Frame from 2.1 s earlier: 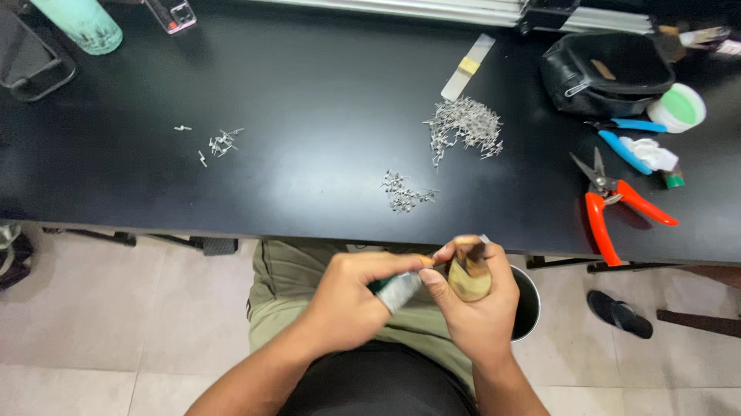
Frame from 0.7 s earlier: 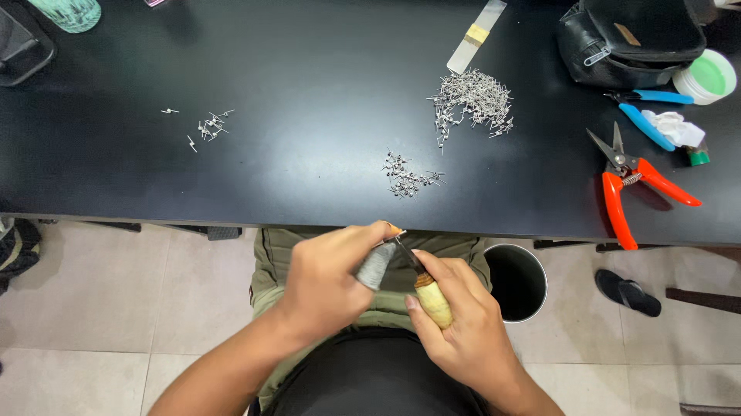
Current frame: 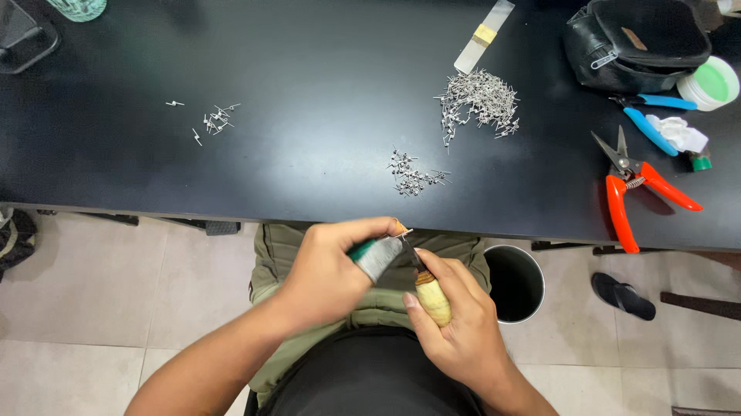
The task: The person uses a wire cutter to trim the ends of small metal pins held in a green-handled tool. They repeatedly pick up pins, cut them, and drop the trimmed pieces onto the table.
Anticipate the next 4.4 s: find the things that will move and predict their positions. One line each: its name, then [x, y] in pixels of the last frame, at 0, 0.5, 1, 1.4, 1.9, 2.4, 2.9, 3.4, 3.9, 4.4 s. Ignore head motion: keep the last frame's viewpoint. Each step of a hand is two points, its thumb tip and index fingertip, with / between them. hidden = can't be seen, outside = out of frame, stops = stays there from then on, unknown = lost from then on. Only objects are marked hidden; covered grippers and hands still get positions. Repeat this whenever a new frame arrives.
wooden-handled blade tool: [426, 283] [428, 282] [467, 299] [472, 184] [476, 163] [508, 233] [460, 245] [428, 280] stops
green-handled pliers: [364, 248] [367, 247] [359, 242] [232, 176] [209, 163] [259, 192] [311, 222] [363, 253] [359, 251] [355, 249]
small metal pin: [404, 233] [406, 236] [397, 233] [270, 156] [250, 146] stops
small metal pin: hidden hidden hidden hidden hidden [438, 245] [417, 237] [396, 230] stops
left hand: [397, 246]/[407, 238] [386, 252]/[405, 238] [371, 249]/[397, 235] [261, 172]/[271, 156] [229, 159]/[218, 106] [404, 254]/[425, 248] [407, 255]/[418, 229] [390, 250]/[400, 232] [368, 252]/[395, 226] [359, 261]/[397, 243]
right hand: [410, 295]/[418, 252] [413, 298]/[416, 252] [438, 308]/[441, 263] [468, 199]/[461, 176] [450, 168]/[459, 149] [451, 249]/[474, 221] [425, 267]/[451, 208] [412, 294]/[415, 250] [410, 293]/[413, 250] [408, 290]/[412, 248]

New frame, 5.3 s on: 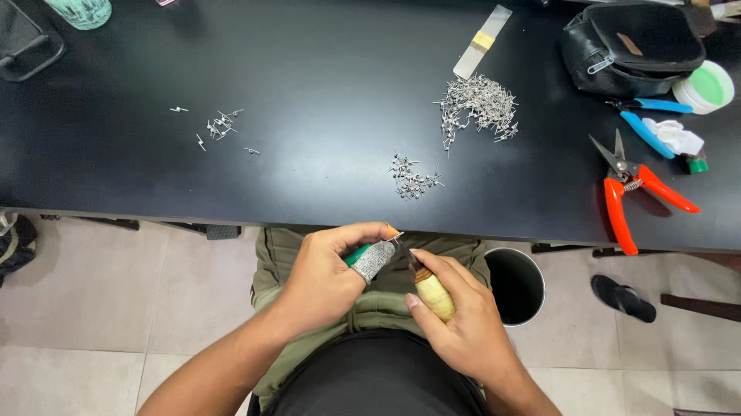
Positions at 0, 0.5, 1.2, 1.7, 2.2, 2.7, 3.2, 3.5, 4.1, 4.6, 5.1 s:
wooden-handled blade tool: [427, 283] [427, 286] [429, 285] [431, 286] [441, 290] [430, 286] [428, 286] [426, 288] [431, 289] [438, 286] [440, 286]
green-handled pliers: [359, 253] [361, 256] [362, 262] [365, 267] [369, 273] [366, 266] [364, 259] [362, 260] [364, 267] hidden hidden
left hand: [377, 258]/[400, 242] [365, 265]/[394, 233] [385, 260]/[387, 229] [399, 237]/[402, 242] [395, 245]/[395, 256] [386, 259]/[403, 242] [400, 260]/[404, 248] [392, 259]/[401, 244] [403, 263]/[408, 251] [368, 269]/[399, 252] [375, 258]/[393, 252]
right hand: [412, 296]/[413, 254] [412, 301]/[414, 258] [414, 300]/[414, 258] [417, 298]/[421, 255] [428, 309]/[433, 263] [416, 305]/[417, 260] [415, 303]/[416, 260] [415, 305]/[414, 261] [416, 305]/[417, 263] [424, 301]/[424, 257] [428, 303]/[424, 257]

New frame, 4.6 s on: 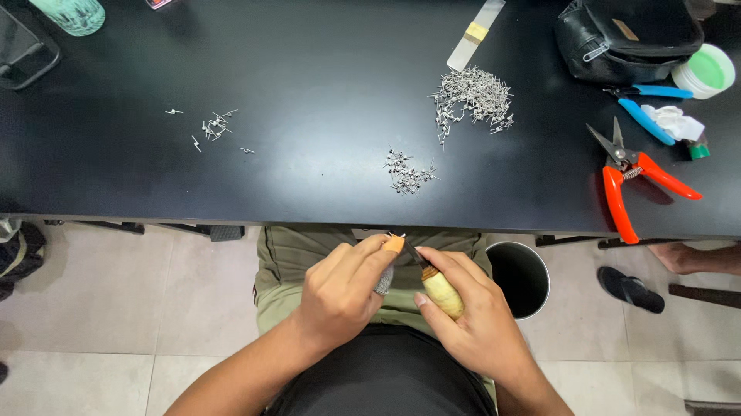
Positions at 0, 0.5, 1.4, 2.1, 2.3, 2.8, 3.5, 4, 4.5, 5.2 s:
wooden-handled blade tool: [434, 281] [436, 280] [427, 286] [503, 297] [494, 325] [493, 329] [455, 166] [465, 148] [500, 225] [430, 280]
green-handled pliers: hidden hidden hidden hidden hidden hidden [236, 174] [207, 149] [271, 195] [358, 258]
yellow-handled pliers: hidden hidden hidden [459, 299] [452, 318] [453, 316] hidden hidden [481, 212] hidden
small metal pin: [397, 235] [393, 232] hidden hidden hidden hidden hidden hidden [229, 149] [229, 149]
small metal pin: hidden hidden hidden hidden hidden hidden hidden hidden [445, 238] [394, 229]
left hand: [363, 265]/[393, 247] [368, 254]/[387, 248] [382, 265]/[387, 245] [384, 336]/[379, 325] [381, 334]/[374, 341] [382, 339]/[373, 339] [262, 151]/[245, 142] [224, 139]/[209, 104] [386, 252]/[428, 238] [388, 256]/[398, 227]
right hand: [420, 296]/[419, 252] [424, 298]/[420, 252] [421, 297]/[415, 256] [451, 300]/[440, 296] [459, 318]/[434, 312] [460, 329]/[436, 310] [447, 178]/[440, 155] [439, 165]/[442, 142] [456, 236]/[467, 211] [414, 296]/[417, 247]

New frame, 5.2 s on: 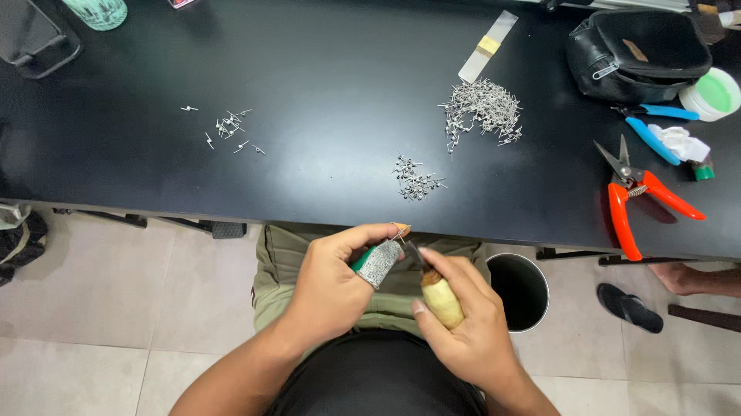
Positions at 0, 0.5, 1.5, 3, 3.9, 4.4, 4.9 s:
left hand: [393, 259]/[404, 231] [403, 263]/[415, 239] [398, 260]/[406, 253] [354, 272]/[394, 240] [393, 240]/[402, 233] [369, 258]/[395, 254] [402, 259]/[409, 243]

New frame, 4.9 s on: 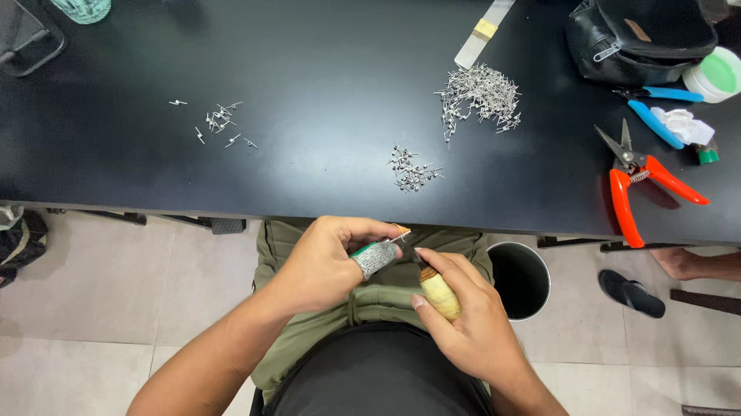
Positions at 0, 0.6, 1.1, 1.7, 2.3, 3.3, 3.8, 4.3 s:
wooden-handled blade tool: [432, 280] [434, 283] [437, 281] [439, 279] [433, 282] [513, 335] [500, 347] [525, 187]
green-handled pliers: [361, 250] [363, 252] hidden hidden [379, 275] hidden hidden [311, 201]
left hand: [400, 253]/[407, 237] [399, 251]/[404, 235] [364, 266]/[401, 246] [356, 261]/[393, 242] [389, 240]/[394, 245] [387, 350]/[370, 354] [379, 347]/[364, 358] [329, 183]/[325, 159]
right hand: [418, 298]/[418, 251] [423, 301]/[421, 256] [422, 298]/[421, 250] [426, 295]/[423, 249] [424, 297]/[417, 254] [470, 326]/[450, 318] [461, 323]/[434, 326] [474, 204]/[518, 132]

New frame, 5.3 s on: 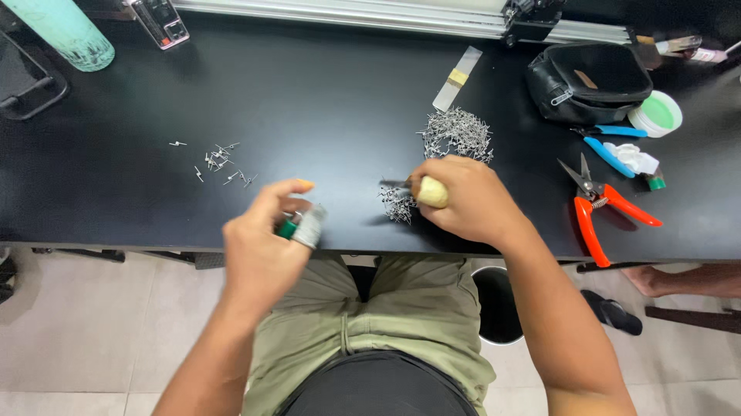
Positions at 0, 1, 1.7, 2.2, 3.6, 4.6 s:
wooden-handled blade tool: [423, 188] [429, 194] [478, 264] [427, 300] stops
green-handled pliers: [288, 226] [367, 257] [362, 269] [359, 278] hidden [357, 279]
small metal pin: hidden hidden [426, 262] [395, 254] [393, 259] [395, 261]
left hand: [314, 214]/[309, 192] [385, 253]/[393, 230] [386, 281]/[416, 266] [388, 274]/[395, 255] [380, 274]/[391, 254] [374, 282]/[395, 264]
right hand: [421, 207]/[418, 189] [429, 210]/[424, 191] [432, 268]/[452, 254] [410, 317]/[415, 266] [410, 316]/[411, 272] [408, 320]/[407, 275]

